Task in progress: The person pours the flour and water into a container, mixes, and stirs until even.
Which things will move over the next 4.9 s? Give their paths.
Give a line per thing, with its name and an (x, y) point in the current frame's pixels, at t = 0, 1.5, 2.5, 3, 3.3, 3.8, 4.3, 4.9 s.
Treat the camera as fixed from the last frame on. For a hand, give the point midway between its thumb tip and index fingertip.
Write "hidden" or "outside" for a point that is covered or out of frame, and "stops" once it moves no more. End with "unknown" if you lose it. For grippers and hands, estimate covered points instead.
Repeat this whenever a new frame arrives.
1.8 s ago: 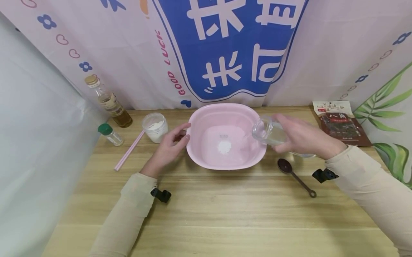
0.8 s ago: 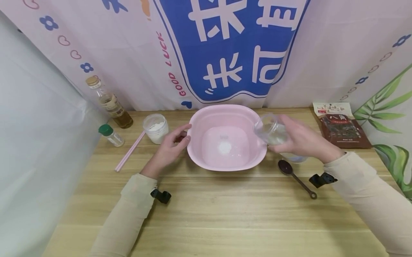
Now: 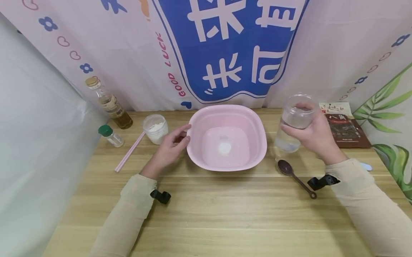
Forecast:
clear plastic water jar: (294, 123) (307, 114) stops
right hand: (283, 116) (301, 105) (316, 120) (304, 151) (302, 168) (302, 184) (299, 189) (298, 185)

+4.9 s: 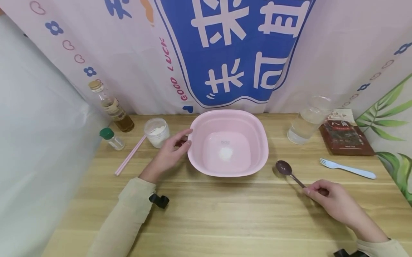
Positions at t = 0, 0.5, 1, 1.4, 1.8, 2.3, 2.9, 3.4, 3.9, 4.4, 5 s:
dark brown spoon: (295, 179) (299, 162) (273, 149) (256, 149) (246, 150) (237, 150) (244, 150) (239, 142) (236, 152) (244, 140) (233, 154)
right hand: (300, 191) (303, 177) (282, 158) (263, 148) (247, 149) (237, 149) (243, 147) (238, 143) (235, 150) (241, 138) (233, 151)

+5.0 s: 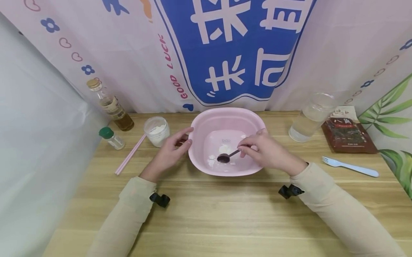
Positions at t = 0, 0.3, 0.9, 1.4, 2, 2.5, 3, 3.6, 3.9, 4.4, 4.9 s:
dark brown spoon: (234, 153) (241, 141) (243, 139) (232, 150) (238, 145) (242, 140) (234, 148) (241, 140) (230, 138) (237, 131) (225, 135)
right hand: (234, 150) (239, 139) (240, 138) (231, 146) (237, 143) (241, 140) (235, 147) (243, 140) (232, 137) (236, 129) (226, 132)

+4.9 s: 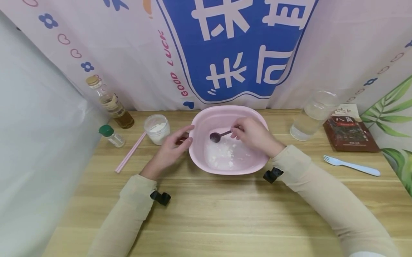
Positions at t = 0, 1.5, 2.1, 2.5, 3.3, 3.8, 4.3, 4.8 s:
dark brown spoon: (226, 133) (226, 146) (241, 133) (229, 149) (242, 134) (234, 137) (246, 137) (243, 137)
right hand: (227, 130) (230, 141) (242, 130) (233, 143) (243, 131) (236, 135) (248, 133) (245, 134)

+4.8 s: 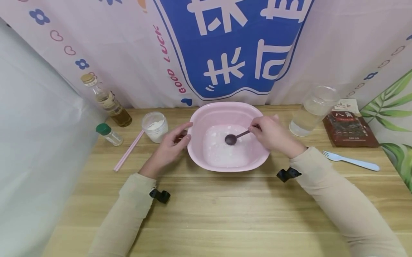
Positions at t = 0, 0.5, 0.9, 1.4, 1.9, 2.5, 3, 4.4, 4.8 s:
dark brown spoon: (242, 134) (237, 139) (243, 146) (244, 142) (242, 143) (240, 138) (243, 132) (225, 136) (235, 140)
right hand: (244, 131) (240, 134) (244, 138) (245, 135) (243, 136) (243, 133) (244, 130) (227, 137) (237, 138)

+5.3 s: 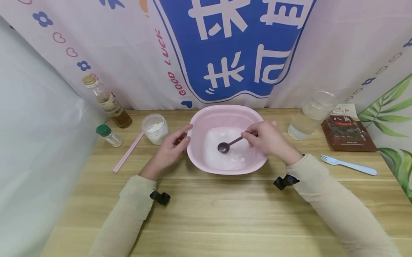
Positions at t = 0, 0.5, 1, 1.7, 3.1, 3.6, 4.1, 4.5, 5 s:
dark brown spoon: (235, 141) (240, 139) (236, 140) (245, 134) (242, 133) (242, 134) (244, 136) (249, 131) (241, 139)
right hand: (238, 138) (243, 135) (240, 136) (248, 132) (247, 130) (247, 130) (248, 131) (252, 127) (245, 134)

